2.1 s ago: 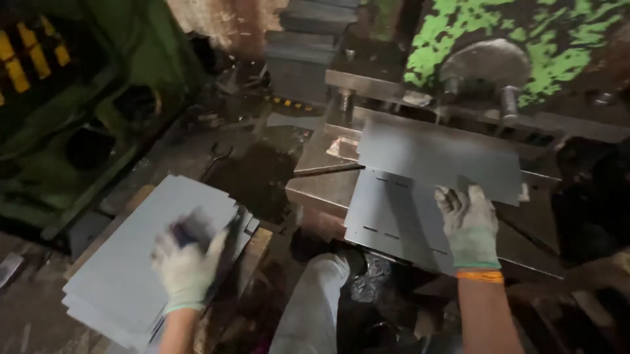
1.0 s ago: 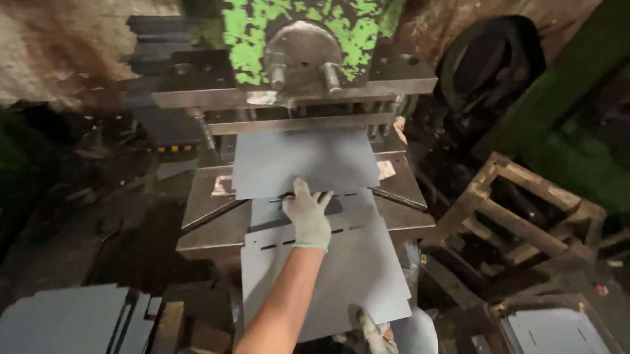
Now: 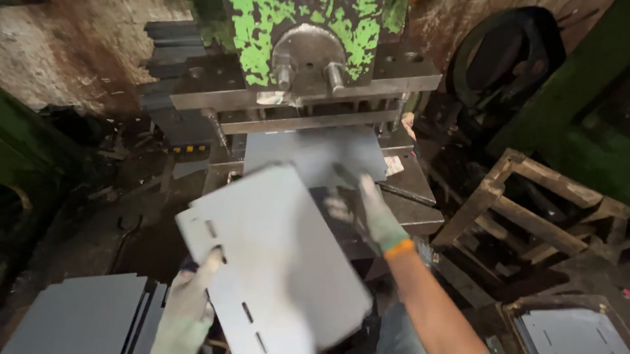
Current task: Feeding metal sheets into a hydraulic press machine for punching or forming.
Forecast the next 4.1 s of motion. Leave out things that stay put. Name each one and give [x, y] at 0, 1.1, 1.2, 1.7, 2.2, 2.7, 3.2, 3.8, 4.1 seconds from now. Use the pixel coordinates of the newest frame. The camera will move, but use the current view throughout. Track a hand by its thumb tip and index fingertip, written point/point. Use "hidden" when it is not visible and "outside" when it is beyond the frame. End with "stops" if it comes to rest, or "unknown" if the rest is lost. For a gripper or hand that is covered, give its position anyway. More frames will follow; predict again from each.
grey metal sheet: [276, 264] [326, 156] [330, 161] [327, 155] [351, 236] stops
grey metal sheet: [315, 155] [330, 284] [331, 280] [267, 244] [317, 160] [307, 202] [316, 225] [321, 165] [322, 168]
small dark blue sheet lifter: hidden [296, 195] [296, 196] [295, 196] [293, 197] [275, 250] [286, 228] [297, 204] [299, 200]
left hand: [217, 261]/[232, 259] [306, 180]/[306, 187] [306, 181]/[307, 183] [221, 257]/[219, 244] [307, 179]/[307, 181] [292, 234]/[289, 238] [298, 260]/[297, 266] [311, 183]/[311, 187] [314, 184]/[313, 188]
right hand: [361, 183]/[341, 181] [377, 315]/[374, 300] [378, 311]/[379, 294] [361, 176]/[350, 176] [370, 265]/[363, 261] [358, 276]/[349, 272] [352, 269]/[340, 269] [356, 266]/[344, 266] [355, 270]/[339, 280]

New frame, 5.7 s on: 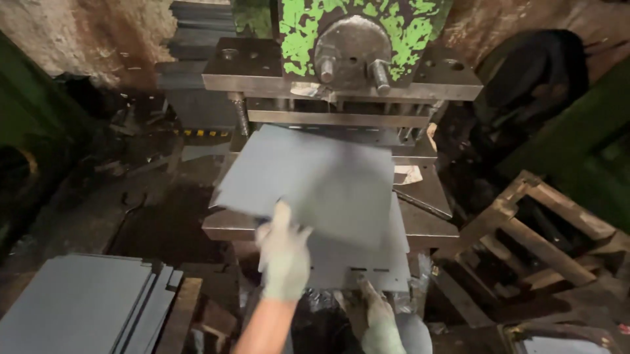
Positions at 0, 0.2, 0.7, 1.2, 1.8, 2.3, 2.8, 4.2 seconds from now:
grey metal sheet: [346, 260] [352, 224] stops
grey metal sheet: [310, 187] [338, 155] [345, 158] [330, 164] [324, 188] [355, 271] [352, 280] [345, 160]
grey metal sheet: [74, 307] [74, 307] [74, 307] [74, 307] [88, 324] [327, 177] [345, 154] [347, 281]
small dark blue sheet lifter: hidden [314, 192] [322, 194] [293, 194] [113, 340] [283, 220] [315, 189] [319, 196]
left hand: [283, 221]/[283, 231] [327, 176]/[322, 182] [336, 176]/[334, 184] [304, 195]/[312, 199] [121, 346]/[108, 332] [302, 203]/[298, 210] [329, 172]/[329, 181] [335, 179]/[329, 185]
right hand: [366, 280]/[358, 274] [370, 277]/[365, 270] [372, 269]/[363, 262] [373, 174]/[370, 181] [356, 211]/[351, 202] [383, 308]/[378, 296] [385, 314]/[379, 304] [385, 313]/[378, 298]

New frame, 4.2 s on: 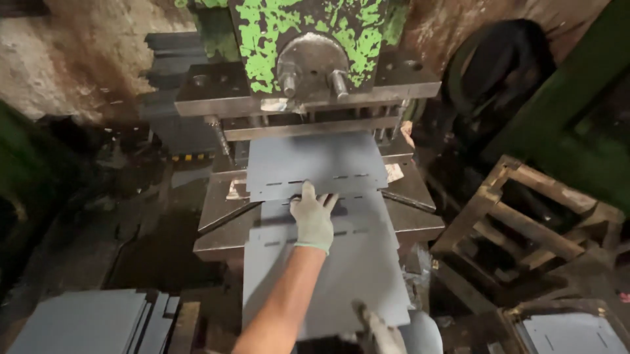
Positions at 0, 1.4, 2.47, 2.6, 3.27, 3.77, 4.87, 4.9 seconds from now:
grey metal sheet: [315, 163] [327, 166] [342, 226] [342, 226] hidden hidden hidden hidden
grey metal sheet: [330, 280] [261, 223] [316, 167] [320, 167] [332, 232] stops
grey metal sheet: [77, 323] [77, 323] [77, 323] [77, 323] [77, 323] [102, 281] [336, 293] [333, 286]
small dark blue sheet lifter: [294, 200] hidden hidden hidden outside outside outside [264, 346]
left hand: [307, 182]/[304, 188] [223, 253]/[228, 241] [307, 179]/[309, 181] [304, 186]/[303, 191] outside outside [285, 338]/[290, 320] [287, 329]/[292, 311]
right hand: [369, 309]/[364, 295] [354, 218]/[342, 212] [359, 274]/[344, 274] [362, 252]/[354, 247] [347, 268]/[347, 247] [353, 283]/[355, 270] [370, 348]/[357, 331] [370, 349]/[356, 333]

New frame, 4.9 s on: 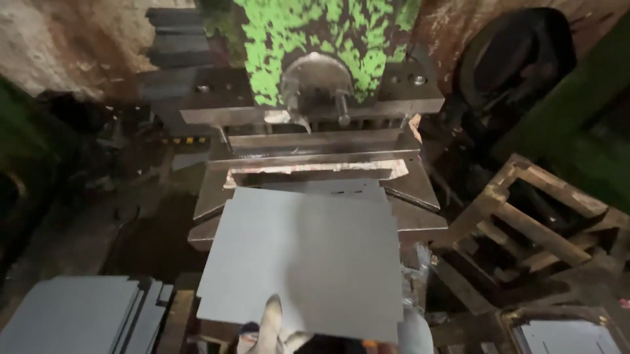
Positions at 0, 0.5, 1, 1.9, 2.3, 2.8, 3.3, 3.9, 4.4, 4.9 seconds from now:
grey metal sheet: [303, 264] [314, 213] [321, 160] [318, 163] [306, 172] [351, 274] [346, 291] [347, 299] [286, 227] [325, 166]
grey metal sheet: [69, 317] [69, 317] [69, 317] [69, 317] outside [243, 225] [332, 170] [324, 175] [329, 159] [338, 294]
small dark blue sheet lifter: [249, 329] [276, 264] [292, 198] [97, 308] outside [210, 278] [310, 205] [312, 215] [307, 208] [303, 202]
left hand: [272, 313]/[278, 297] [293, 247]/[295, 251] [308, 179]/[308, 186] [149, 296]/[133, 300] outside [215, 261]/[224, 282] [322, 187]/[320, 195] [329, 225]/[330, 228] [241, 248]/[240, 240] [317, 188]/[313, 193]
right hand: [357, 337]/[344, 322] [352, 264]/[343, 260] [355, 260]/[345, 255] [347, 175]/[335, 174] [333, 195]/[325, 190] [373, 311]/[371, 297] [378, 327]/[371, 312] [389, 340]/[385, 318] [363, 207]/[351, 203] [386, 334]/[381, 319]

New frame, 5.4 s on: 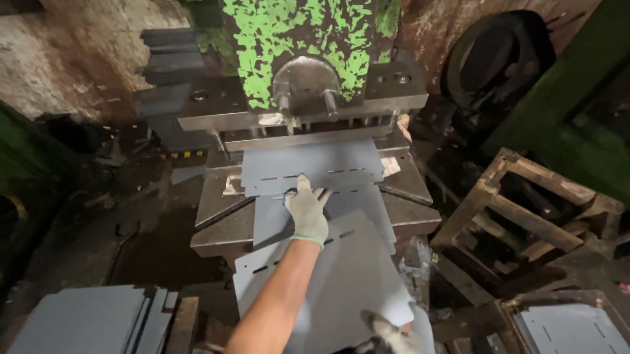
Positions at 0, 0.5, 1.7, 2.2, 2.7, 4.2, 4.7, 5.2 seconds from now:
grey metal sheet: [311, 163] [308, 151] [335, 215] [335, 215] hidden hidden hidden hidden
grey metal sheet: [325, 285] [264, 258] [314, 155] [328, 159] [322, 211] [333, 233] [332, 227] [326, 229]
grey metal sheet: [77, 323] [77, 323] [77, 323] [77, 323] [77, 323] outside [186, 283] [310, 165]
small dark blue sheet lifter: [290, 194] hidden [292, 189] [116, 294] [92, 348] [101, 348] [110, 347] [284, 203]
left hand: [303, 175]/[305, 180] [218, 273]/[229, 256] [304, 174]/[305, 179] [170, 287]/[162, 290] [126, 341]/[84, 336] outside/[99, 353] [147, 329]/[146, 302] [299, 184]/[298, 190]
right hand: [373, 319]/[377, 295] [360, 200]/[349, 182] [363, 257]/[342, 261] [349, 171]/[338, 171] [349, 240]/[343, 235] [359, 272]/[356, 262] [349, 277]/[345, 272] [340, 277]/[343, 264]

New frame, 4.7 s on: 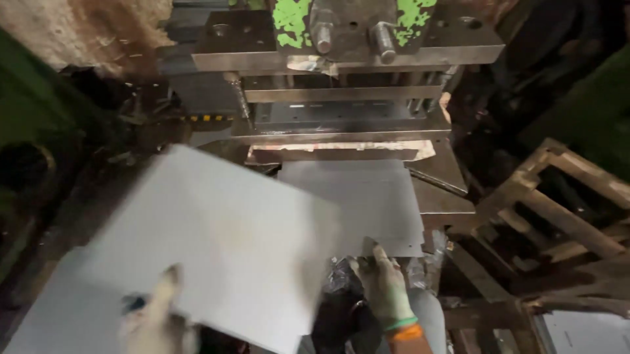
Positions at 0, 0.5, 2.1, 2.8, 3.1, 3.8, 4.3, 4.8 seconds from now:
grey metal sheet: [354, 208] [383, 190] stops
grey metal sheet: [209, 251] [341, 141] [349, 138] [368, 247] [358, 255] [354, 274] [316, 255] [337, 140]
grey metal sheet: [64, 315] [64, 315] [64, 315] [259, 201] [349, 143] [355, 145] [350, 144] [357, 230]
small dark blue sheet lifter: [134, 304] [310, 179] [90, 312] [259, 212] [313, 180] [315, 180] [317, 178] [320, 176]
left hand: [169, 291]/[168, 266] [328, 161]/[325, 167] [156, 300]/[113, 307] [220, 223]/[231, 228] [328, 160]/[327, 167] [331, 161]/[331, 169] [280, 225]/[292, 229] [315, 164]/[317, 163]
right hand: [370, 259]/[366, 254] [359, 259]/[363, 246] [370, 155]/[362, 154] [381, 282]/[378, 270] [383, 287]/[375, 278] [392, 313]/[386, 298] [399, 210]/[375, 202] [393, 271]/[382, 259]

